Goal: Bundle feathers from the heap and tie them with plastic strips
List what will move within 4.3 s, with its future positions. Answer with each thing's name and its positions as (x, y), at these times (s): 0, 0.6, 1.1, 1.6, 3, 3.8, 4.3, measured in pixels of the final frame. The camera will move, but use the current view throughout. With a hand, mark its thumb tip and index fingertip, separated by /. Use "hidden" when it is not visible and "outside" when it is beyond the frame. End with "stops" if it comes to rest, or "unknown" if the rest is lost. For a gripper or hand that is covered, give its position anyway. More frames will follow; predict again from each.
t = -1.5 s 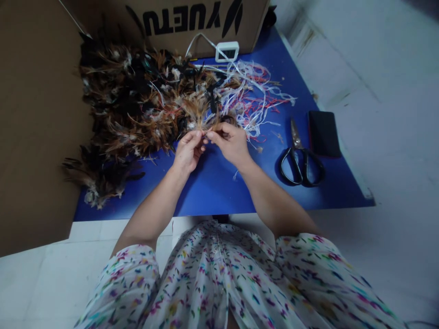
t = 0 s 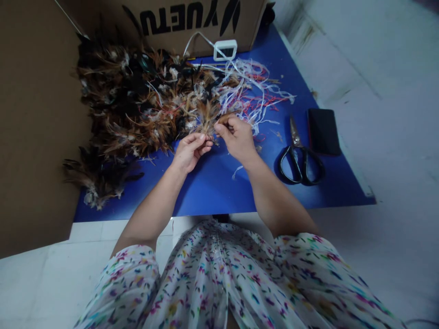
bunch of brown feathers: (206, 122) (206, 122) (209, 124) (212, 122) (209, 125) (212, 124) (215, 122)
short white plastic strip: (237, 171) (237, 171) (237, 171) (237, 171) (237, 171) (233, 158) hidden
left hand: (208, 134)/(204, 139) (211, 135)/(208, 141) (213, 137)/(210, 144) (215, 138)/(210, 146) (214, 137)/(208, 144) stops
right hand: (214, 125)/(216, 129) (213, 127)/(215, 130) (212, 129)/(215, 132) (211, 133)/(213, 136) (227, 129)/(230, 131) (243, 161)/(243, 163) (216, 131)/(222, 131)

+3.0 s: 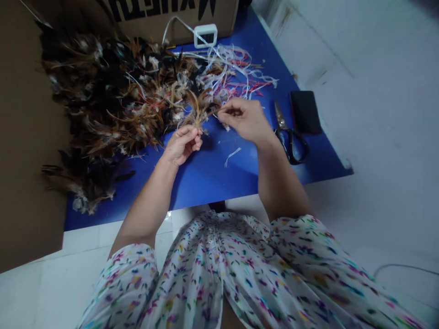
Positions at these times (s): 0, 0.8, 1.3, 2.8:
bunch of brown feathers: (197, 114) (199, 113) (202, 112) (210, 114)
short white plastic strip: (231, 154) (224, 144) hidden hidden
right hand: (215, 117)/(218, 119) (233, 148)/(234, 150) (204, 121)/(210, 120) (199, 127)/(207, 135)

